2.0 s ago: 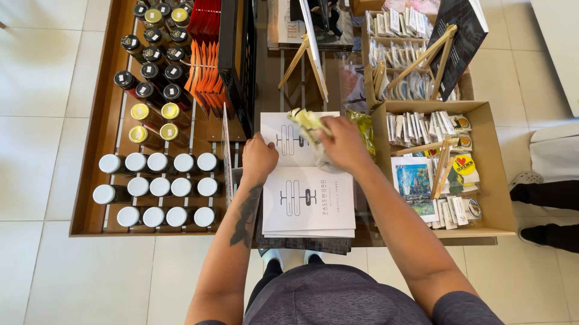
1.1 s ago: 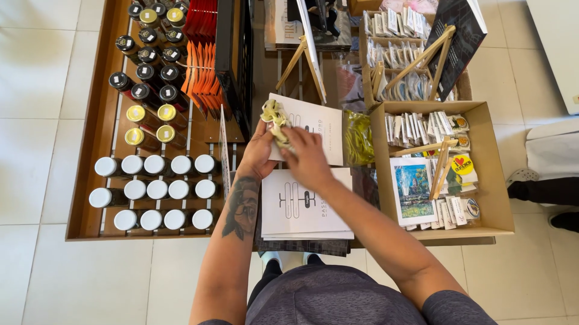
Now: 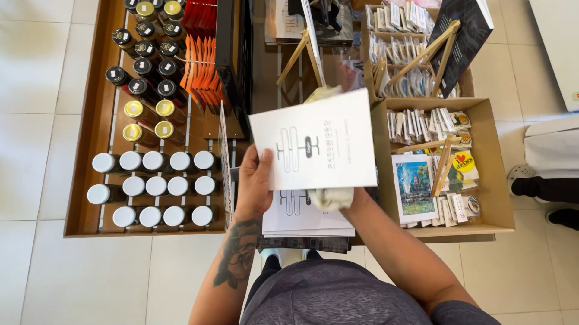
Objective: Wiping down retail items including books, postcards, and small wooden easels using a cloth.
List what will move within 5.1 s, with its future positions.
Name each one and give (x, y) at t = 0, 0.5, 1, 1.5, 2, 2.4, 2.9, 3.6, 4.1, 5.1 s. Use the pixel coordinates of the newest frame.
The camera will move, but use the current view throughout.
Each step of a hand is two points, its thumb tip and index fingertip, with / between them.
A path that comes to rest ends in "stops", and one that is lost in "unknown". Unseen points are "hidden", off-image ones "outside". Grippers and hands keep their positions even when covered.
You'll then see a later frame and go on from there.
yellow and white cloth: (330, 197) (396, 132) (333, 178) (330, 142) (313, 143) (323, 128) (285, 121) (317, 120) (347, 116) (313, 117)
white Password booklet: (313, 143) (310, 182) (308, 195) (304, 199) stops
white Password booklet: (313, 38) (313, 38) (313, 38) (313, 38) (313, 38) (313, 38) (313, 38) (312, 28) (308, 54) (298, 92)
left hand: (266, 152)/(272, 145) (274, 177)/(274, 170) (314, 207)/(300, 154) (319, 177)/(291, 139) (307, 152)/(315, 136) (273, 137)/(268, 123) (276, 118)/(272, 104) (292, 52)/(292, 37) (284, 78)/(288, 65) (287, 115)/(290, 101)
right hand: (342, 143)/(313, 136) (409, 109)/(379, 104) (330, 165)/(329, 159) (341, 118)/(328, 112) (314, 153)/(316, 119) (316, 148)/(321, 120) (290, 142)/(279, 126) (325, 144)/(317, 125) (345, 120)/(354, 104) (310, 123)/(317, 106)

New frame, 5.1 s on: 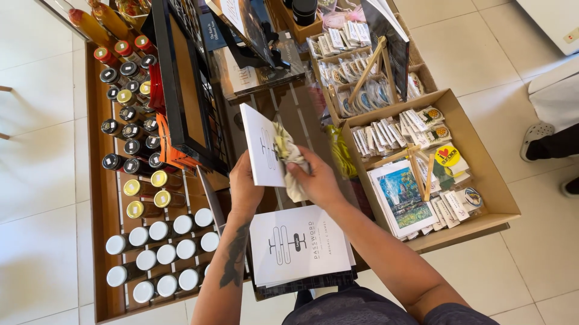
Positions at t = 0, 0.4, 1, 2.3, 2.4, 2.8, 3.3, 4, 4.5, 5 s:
yellow and white cloth: (289, 158) (328, 146) (387, 150) (318, 191) (332, 197) (343, 209) (335, 215) (324, 200) (275, 203) (331, 196)
white Password booklet: (299, 245) (299, 245) (299, 245) (303, 237) (303, 237) (308, 237) (300, 233) (296, 225) (275, 224) (285, 229)
small wooden easel: hidden hidden (314, 126) (322, 135) stops
white Password booklet: (263, 146) (282, 137) (322, 119) (335, 118) stops
left hand: (265, 163)/(263, 149) (273, 152)/(274, 138) (309, 138)/(309, 127) (278, 235)/(274, 203) (280, 222)/(272, 190) (308, 182)/(301, 159) (270, 230)/(261, 211) (268, 234)/(268, 218) (266, 249)/(256, 221) (262, 254)/(254, 223)
right hand: (288, 165)/(290, 146) (332, 149)/(332, 132) (408, 158)/(409, 131) (328, 214)/(320, 196) (335, 205)/(334, 184) (342, 210)/(344, 188) (338, 225)/(338, 203) (330, 218)/(331, 196) (295, 228)/(278, 206) (323, 197)/(327, 173)

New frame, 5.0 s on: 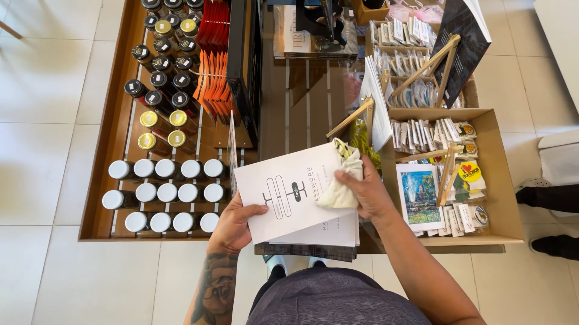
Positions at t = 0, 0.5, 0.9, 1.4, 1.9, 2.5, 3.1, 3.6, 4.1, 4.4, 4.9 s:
yellow and white cloth: (344, 176) (346, 188) (341, 169) (283, 165) (340, 174) (331, 181) (310, 133) (298, 109) (299, 106) (299, 106) (306, 117)
white Password booklet: (294, 191) (300, 173) (277, 175) (298, 177) (281, 167) (263, 126) (297, 95) (299, 89) (301, 84) stops
left hand: (264, 209)/(263, 180) (273, 201)/(275, 187) (265, 197)/(264, 179) (283, 203)/(285, 184) (265, 193)/(262, 171) (242, 162)/(226, 132) (274, 110)/(266, 90) (278, 109)/(258, 91) (283, 105)/(267, 91) (283, 106)/(267, 92) (279, 114)/(268, 100)
right hand: (337, 173)/(345, 154) (339, 182)/(348, 164) (331, 186)/(345, 164) (285, 188)/(287, 161) (327, 176)/(331, 151) (326, 182)/(332, 164) (307, 137)/(312, 115) (299, 123)/(307, 101) (300, 116)/(310, 95) (299, 117)/(310, 95) (307, 125)/(310, 99)

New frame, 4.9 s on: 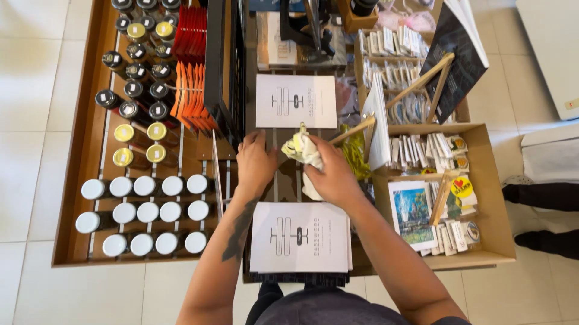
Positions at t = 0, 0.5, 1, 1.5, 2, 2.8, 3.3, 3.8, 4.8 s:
yellow and white cloth: (304, 156) (315, 226) (313, 227) (266, 240) (308, 182) (347, 220) (311, 195) (309, 160) (300, 151)
white Password booklet: (299, 237) (301, 246) (307, 239) (303, 220) (312, 227) (286, 200) (287, 114) (298, 103) (304, 108)
left hand: (274, 147)/(261, 132) (267, 233)/(259, 215) (286, 251)/(286, 221) (260, 243)/(260, 220) (263, 247)/(265, 230) (266, 250)/(254, 203) (286, 148)/(271, 122) (283, 122)/(268, 101) (262, 127)/(256, 113)
right hand: (305, 166)/(309, 137) (327, 249)/(324, 220) (319, 252)/(322, 221) (279, 280)/(275, 252) (348, 206)/(323, 200) (343, 208)/(337, 196) (307, 193)/(308, 155) (311, 150)/(316, 123) (306, 140)/(315, 124)

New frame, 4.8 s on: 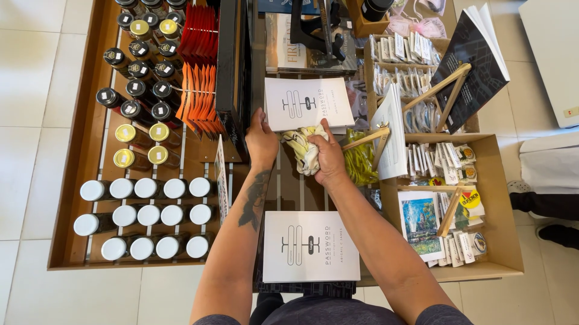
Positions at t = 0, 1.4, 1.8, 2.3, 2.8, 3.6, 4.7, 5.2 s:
yellow and white cloth: (304, 148) (295, 156) (298, 156) (328, 200) (333, 222) (339, 231) (275, 230) (347, 221)
white Password booklet: (311, 246) (311, 246) (311, 246) (311, 246) (310, 244) (316, 255) (285, 232) (289, 232)
left hand: (265, 123)/(259, 108) (277, 130)/(273, 117) (277, 131)/(274, 118) (282, 198)/(275, 175) (276, 229)/(269, 214) (284, 250)/(278, 230) (239, 243)/(246, 216) (236, 240)/(243, 221)
right hand: (311, 137)/(320, 120) (299, 157)/(312, 127) (300, 157)/(313, 128) (325, 207)/(327, 187) (335, 243)/(330, 220) (337, 239)/(340, 214) (275, 268)/(270, 248) (352, 207)/(332, 196)

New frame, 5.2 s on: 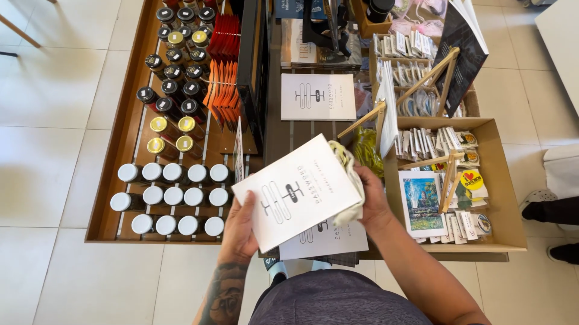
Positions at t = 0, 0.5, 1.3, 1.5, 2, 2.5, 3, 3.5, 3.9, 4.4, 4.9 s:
yellow and white cloth: (348, 181) (332, 197) (319, 148) (314, 150) (312, 147) (312, 143) (310, 129) (310, 129) (322, 143) (342, 198) (350, 198)
white Password booklet: (296, 192) (296, 160) (318, 96) (318, 93) (321, 90) stops
white Password booklet: (324, 237) (324, 237) (324, 237) (324, 237) (324, 237) (324, 237) (324, 237) (324, 237) (324, 237) (324, 221) (320, 212)
left hand: (249, 194)/(256, 181) (255, 166)/(259, 158) (294, 113)/(293, 105) (296, 105)/(292, 97) (301, 114)/(281, 91) (299, 117)/(297, 102) (303, 119)/(297, 102) (302, 119)/(295, 103) (301, 123)/(300, 106) (295, 212)/(293, 185) (293, 188)/(295, 179)
right hand: (352, 167)/(334, 158) (329, 162)/(324, 161) (320, 125)/(328, 117) (315, 130)/(327, 120) (314, 129)/(326, 120) (312, 129)/(336, 111) (309, 131)/(328, 110) (308, 134)/(326, 113) (316, 140)/(319, 126) (337, 220)/(337, 200) (348, 194)/(349, 182)

